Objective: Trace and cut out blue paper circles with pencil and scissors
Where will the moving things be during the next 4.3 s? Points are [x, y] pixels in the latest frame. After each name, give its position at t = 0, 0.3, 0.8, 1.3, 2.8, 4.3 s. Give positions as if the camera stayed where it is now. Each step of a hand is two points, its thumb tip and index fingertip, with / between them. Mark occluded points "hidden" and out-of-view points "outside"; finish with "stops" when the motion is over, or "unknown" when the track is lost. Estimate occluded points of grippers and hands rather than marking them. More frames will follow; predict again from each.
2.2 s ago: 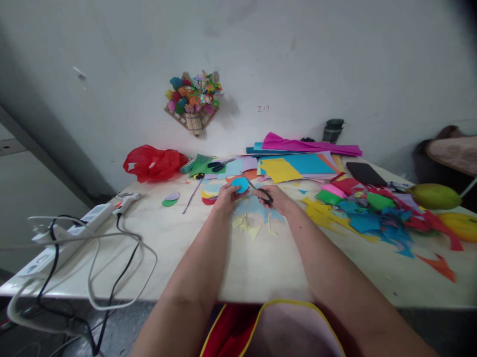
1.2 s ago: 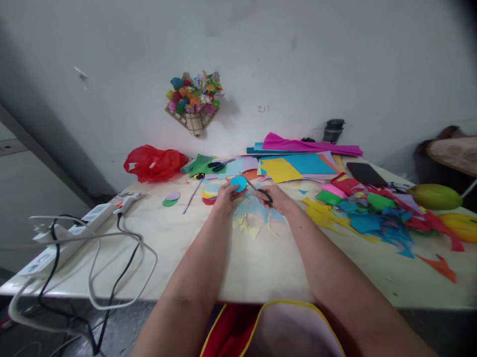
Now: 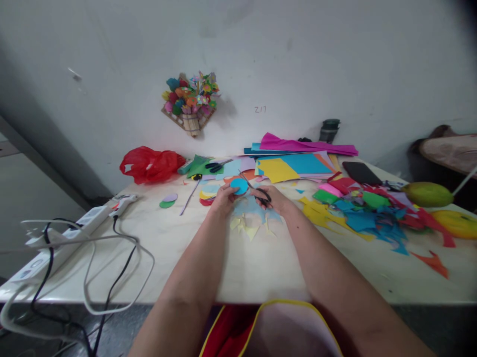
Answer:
black-handled scissors: [259, 193] [258, 194] [258, 194] [257, 194] [254, 203] [254, 203]
bright blue circle template: [239, 186] [239, 186] [238, 186] [238, 186] [246, 185] [254, 186]
left hand: [239, 189]/[240, 185] [240, 188]/[240, 185] [239, 188]/[239, 184] [239, 188]/[238, 184] [242, 184]/[244, 186] [213, 184]/[213, 185]
right hand: [250, 192]/[255, 197] [250, 192]/[256, 197] [250, 193]/[255, 198] [250, 194]/[255, 198] [254, 189]/[253, 184] [260, 189]/[256, 185]

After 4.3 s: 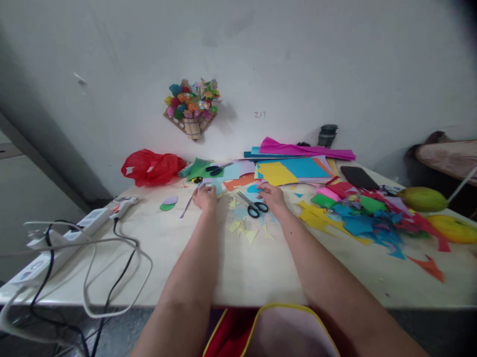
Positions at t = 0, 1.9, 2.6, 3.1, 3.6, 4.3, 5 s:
black-handled scissors: [253, 205] [267, 194] [269, 192] hidden hidden hidden hidden
bright blue circle template: [253, 189] [273, 185] [277, 183] [266, 189] [266, 185] [266, 179] [265, 178]
large pale blue paper sheet: hidden [254, 203] [254, 203] [254, 203] [254, 204] [256, 190] [254, 184]
left hand: [213, 187]/[214, 188] [246, 191]/[242, 190] [246, 187]/[245, 186] [245, 185]/[243, 186] [247, 189]/[247, 189] [250, 189]/[247, 188] [252, 188]/[248, 186]
right hand: [260, 193]/[256, 188] [266, 193]/[270, 185] [272, 192]/[275, 182] [266, 198]/[267, 187] unknown

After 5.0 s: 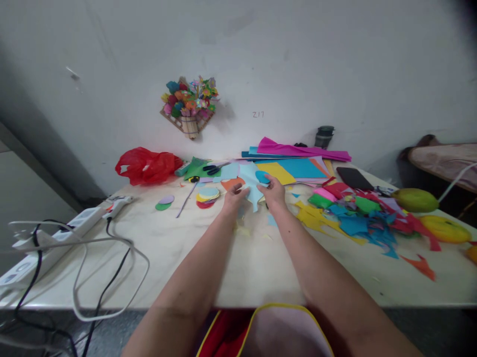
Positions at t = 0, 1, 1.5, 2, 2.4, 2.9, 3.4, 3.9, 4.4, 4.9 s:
bright blue circle template: [262, 178] [253, 190] [256, 190] [255, 193] [254, 194] [253, 195] [256, 191] [254, 193] stops
large pale blue paper sheet: [251, 183] [241, 180] [244, 179] [246, 194] [245, 195] [244, 195] [246, 192] [245, 187] [242, 182] [242, 183]
right hand: [258, 185]/[263, 175] [255, 186]/[258, 179] [257, 185]/[260, 186] [256, 189]/[258, 189] [256, 190]/[257, 191] [255, 190]/[257, 191] [257, 188]/[260, 186] [254, 188]/[266, 176] [259, 179]/[259, 188] [252, 188]/[254, 193]

